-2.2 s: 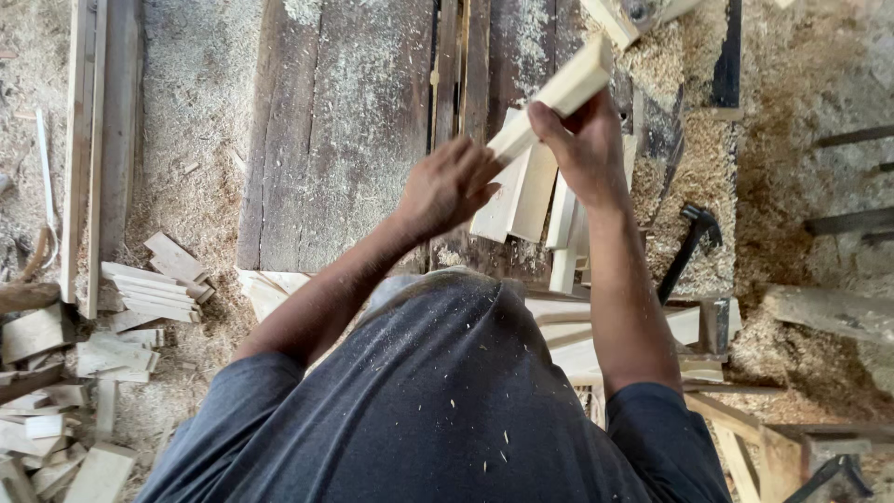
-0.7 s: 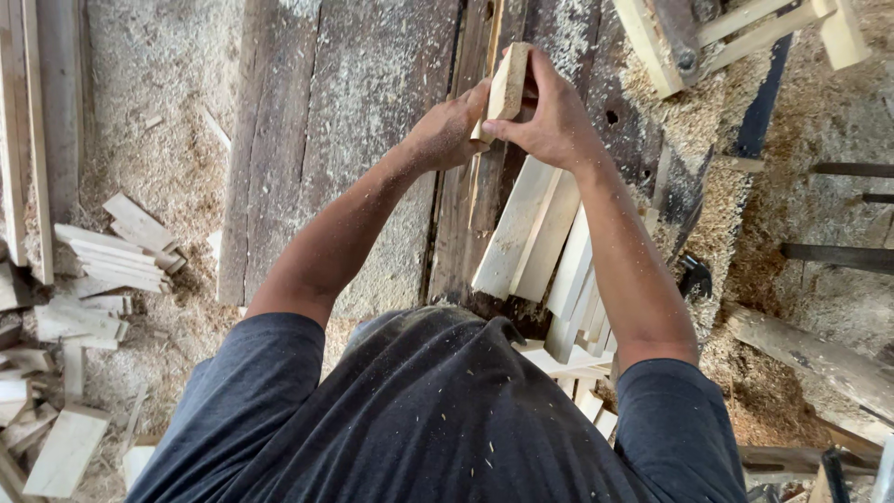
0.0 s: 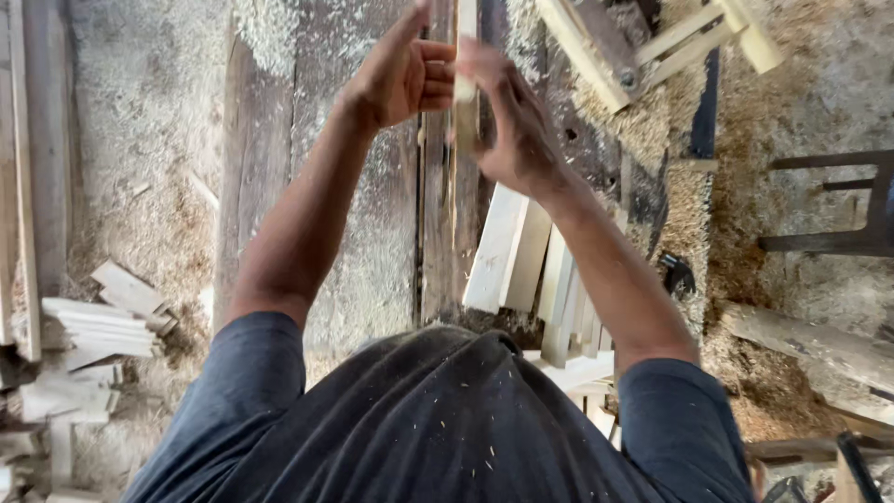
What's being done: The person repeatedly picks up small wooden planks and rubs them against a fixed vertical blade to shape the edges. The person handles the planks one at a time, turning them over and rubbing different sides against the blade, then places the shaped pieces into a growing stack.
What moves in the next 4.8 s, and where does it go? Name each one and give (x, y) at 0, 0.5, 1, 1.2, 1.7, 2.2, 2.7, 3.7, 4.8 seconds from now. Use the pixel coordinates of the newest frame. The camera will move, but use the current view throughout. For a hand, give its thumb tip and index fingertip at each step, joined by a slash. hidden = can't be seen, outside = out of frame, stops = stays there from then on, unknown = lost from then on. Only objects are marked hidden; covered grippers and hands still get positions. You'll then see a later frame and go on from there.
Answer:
small pale wooden plank: (465, 70) (455, 152) (464, 132) (466, 129) (468, 120) (430, 97) (220, 314) hidden hidden
small pale wooden plank: (494, 249) (494, 249) (494, 249) (494, 249) (494, 249) (494, 249) (544, 260) (527, 141) (494, 75)
left hand: (429, 21)/(458, 57) (455, 200)/(450, 139) (457, 187)/(450, 126) (462, 178)/(452, 116) (460, 171)/(454, 113) (421, 114)/(418, 92) (258, 315)/(200, 317) (531, 200)/(521, 149) (478, 151)/(479, 100)
right hand: (443, 119)/(459, 71) (436, 177)/(449, 116) (451, 163)/(466, 103) (454, 157)/(466, 96) (457, 147)/(478, 65) (467, 153)/(501, 90) (588, 228)/(605, 234) (532, 123)/(560, 49) (479, 115)/(489, 48)

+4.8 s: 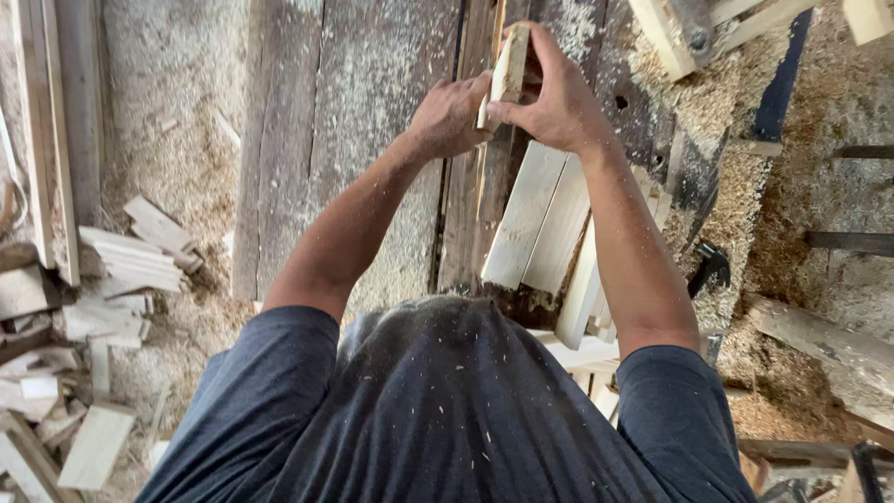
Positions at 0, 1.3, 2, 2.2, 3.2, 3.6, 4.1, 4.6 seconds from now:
small pale wooden plank: (506, 75) (521, 117) (512, 92) (514, 91) (207, 279) (121, 426) (195, 406) hidden
small pale wooden plank: (524, 215) (524, 215) (524, 215) (524, 215) (556, 253) (546, 216) (525, 185) (546, 171)
left hand: (485, 136)/(492, 82) (501, 157)/(508, 82) (493, 148)/(488, 77) (495, 144)/(489, 70) (274, 281)/(222, 268) (220, 364)/(172, 382) (535, 250)/(507, 176) (500, 229)/(527, 188)
right hand: (488, 108)/(507, 35) (490, 114)/(509, 33) (489, 119)/(511, 49) (489, 114)/(514, 43) (557, 219)/(589, 166) (572, 176)/(596, 122) (535, 146)/(567, 110) (616, 99)/(593, 101)

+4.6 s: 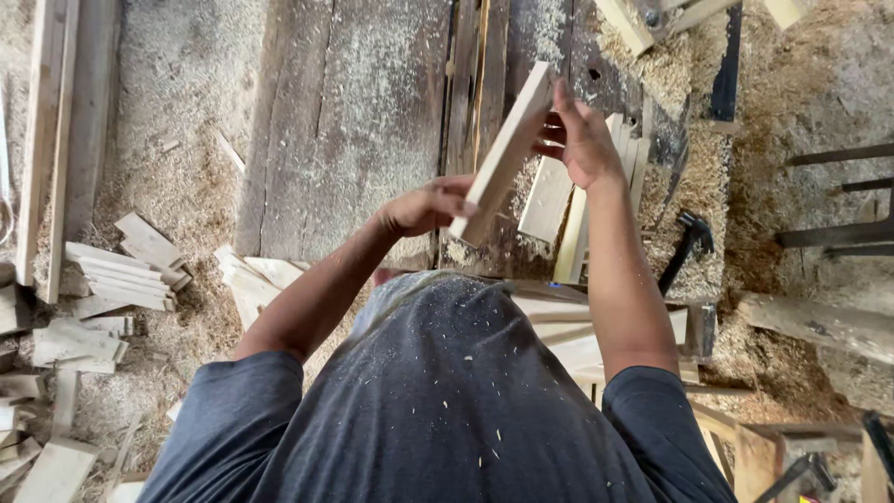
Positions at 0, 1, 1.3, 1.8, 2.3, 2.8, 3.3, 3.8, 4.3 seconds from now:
small pale wooden plank: (503, 152) (491, 43) (480, 65) (484, 55) (491, 41) (467, 33) (481, 90) (487, 76) (489, 49)
left hand: (471, 215)/(495, 184) (472, 133)/(479, 85) (473, 131)/(470, 59) (472, 132)/(465, 68) (475, 119)/(471, 54) (453, 25)/(474, 41) (473, 154)/(474, 89) (479, 140)/(472, 77) (479, 124)/(476, 60)
right hand: (560, 97)/(545, 108) (466, 63)/outside (456, 96)/(477, 31) (463, 87)/(485, 22) (467, 76)/(488, 14) (460, 142)/(470, 43) (455, 122)/(471, 58) (468, 104)/(482, 45) (469, 82)/(485, 18)

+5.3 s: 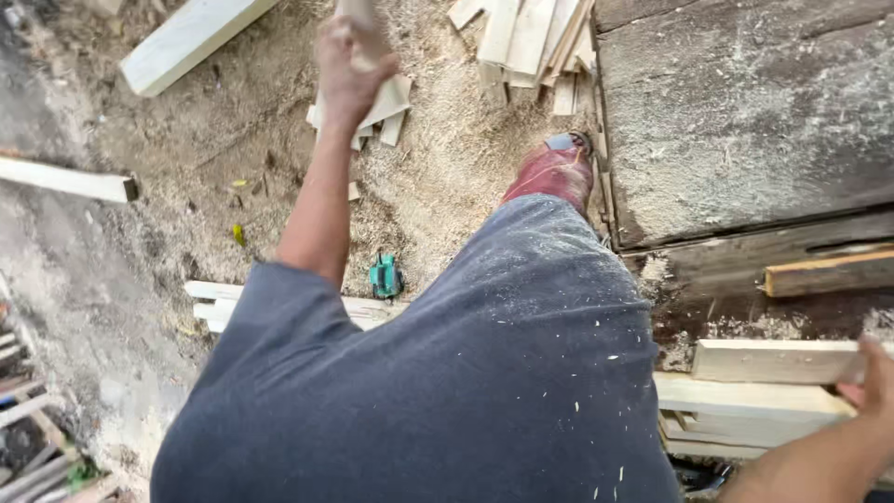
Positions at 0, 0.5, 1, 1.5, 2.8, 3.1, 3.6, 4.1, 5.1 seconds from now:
small pale wooden plank: (777, 362) outside outside outside outside outside outside outside (305, 164)
small pale wooden plank: (747, 401) (747, 401) (747, 401) (747, 401) (747, 401) (747, 401) (747, 401) (747, 401) (824, 348)
left hand: (395, 65)/(342, 28) (776, 178)/outside (847, 115)/outside (853, 123)/outside (864, 181)/outside (826, 159)/outside (849, 148)/outside outside (334, 147)/(274, 137)
right hand: (856, 326)/(843, 343) outside outside outside outside (888, 129)/outside outside outside (809, 293)/(872, 296)

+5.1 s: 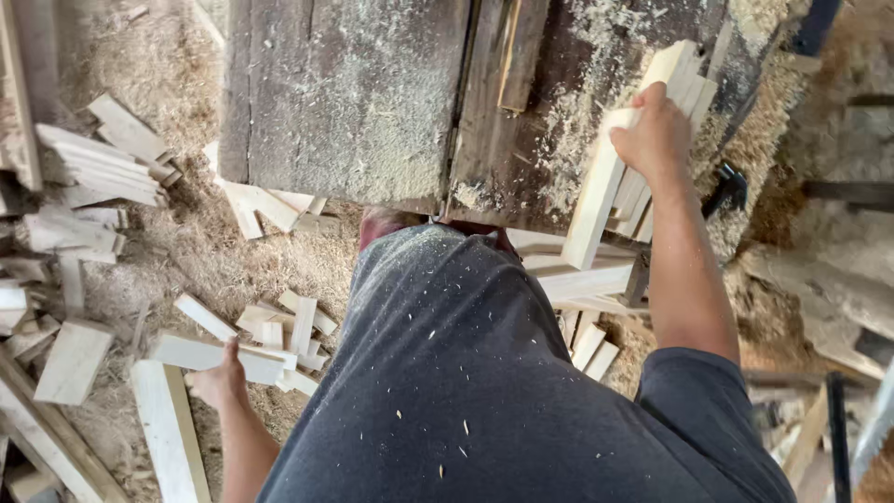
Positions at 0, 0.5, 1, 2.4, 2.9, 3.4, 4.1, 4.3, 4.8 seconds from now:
small pale wooden plank: (223, 359) hidden hidden hidden hidden (269, 397) hidden hidden hidden
small pale wooden plank: (617, 156) (644, 200) (571, 41) outside (568, 2) (611, 26) outside (510, 10) (507, 14)
left hand: (235, 328)/(185, 361) (508, 232)/(530, 182) (525, 109)/(549, 78) (530, 44)/outside (566, 46)/(560, 11) (595, 57)/(631, 5) (504, 67)/outside (508, 74)/outside (498, 67)/outside
right hand: (613, 128)/(644, 95) (722, 169)/(717, 146) (636, 24)/outside outside (535, 31)/outside unknown

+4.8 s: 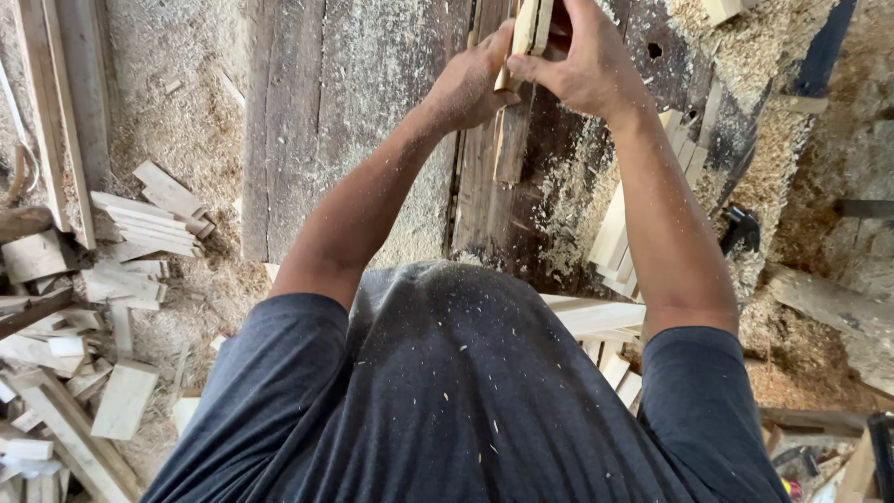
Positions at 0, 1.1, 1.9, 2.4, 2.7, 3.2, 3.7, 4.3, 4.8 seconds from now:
small pale wooden plank: (524, 39) hidden (220, 285) hidden hidden hidden hidden hidden hidden
small pale wooden plank: (610, 231) (610, 231) (610, 231) (837, 173) (833, 143) (804, 165) outside (583, 7) outside

